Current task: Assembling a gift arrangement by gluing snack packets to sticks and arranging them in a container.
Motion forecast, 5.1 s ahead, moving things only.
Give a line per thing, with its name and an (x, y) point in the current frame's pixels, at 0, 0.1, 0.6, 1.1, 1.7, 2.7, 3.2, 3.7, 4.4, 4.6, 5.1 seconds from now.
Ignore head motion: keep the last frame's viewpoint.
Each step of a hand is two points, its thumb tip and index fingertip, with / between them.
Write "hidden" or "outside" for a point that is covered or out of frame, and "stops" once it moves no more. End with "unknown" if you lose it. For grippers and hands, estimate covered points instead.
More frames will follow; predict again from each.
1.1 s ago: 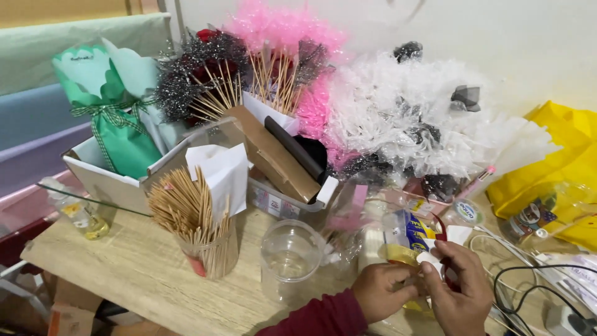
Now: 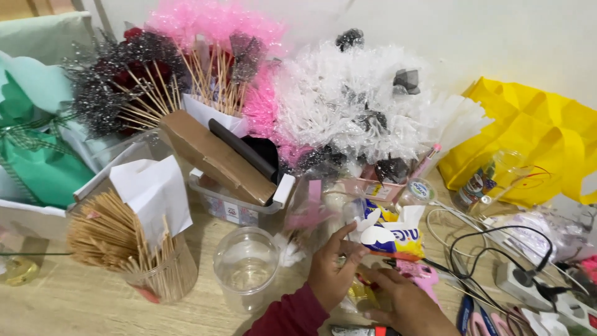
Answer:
white paper butterfly: (370, 231) (369, 229) (370, 231) (354, 230) (365, 239) hidden hidden (362, 310) hidden hidden hidden
clear packet of gold decorations: (361, 294) (358, 293) (352, 289) (414, 254) (383, 243) (454, 191) (421, 156) hidden hidden hidden (390, 177)
left hand: (363, 250)/(357, 224) (363, 251)/(357, 225) (361, 252)/(352, 225) (352, 247)/(345, 223) (367, 266)/(364, 238) (370, 271)/(348, 219) (370, 315)/(375, 284) (364, 319)/(368, 292) (363, 308)/(362, 300) (365, 303)/(362, 299) (362, 264)/(375, 258)
right hand: (365, 317)/(361, 271) (360, 314)/(353, 275) (354, 298)/(355, 297) (397, 276)/(399, 272) (370, 263)/(371, 252) (445, 196)/(453, 186) (404, 167)/(415, 153) (384, 181)/(390, 172) (372, 185)/(375, 176) (390, 188)/(389, 186) (413, 255)/(405, 233)

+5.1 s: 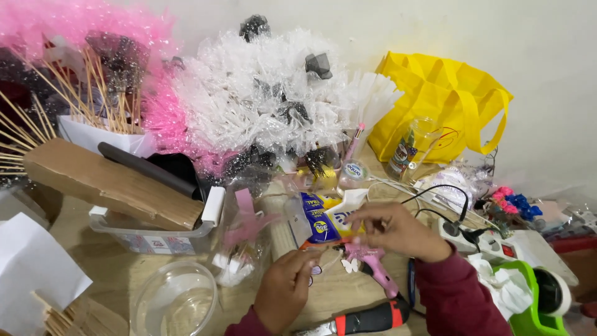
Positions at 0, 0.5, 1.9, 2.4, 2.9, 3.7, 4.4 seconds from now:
white paper butterfly: hidden (376, 190) (335, 192) stops
clear plastic jar with colorful label: (410, 147) (410, 147) (412, 145) (364, 220) (325, 262) (372, 244) (388, 252)
left hand: (310, 262)/(321, 251) (295, 254)/(297, 228) (315, 264)/(319, 251) (314, 264)/(322, 242) (292, 259)/(296, 223) (314, 271)/(303, 227) (326, 273)/(314, 236)
right hand: (355, 241)/(344, 220) (369, 197)/(369, 190) (424, 147)/(423, 140) (389, 261)/(387, 258) outside/(369, 315) (410, 260)/(404, 242) (422, 265)/(420, 246)

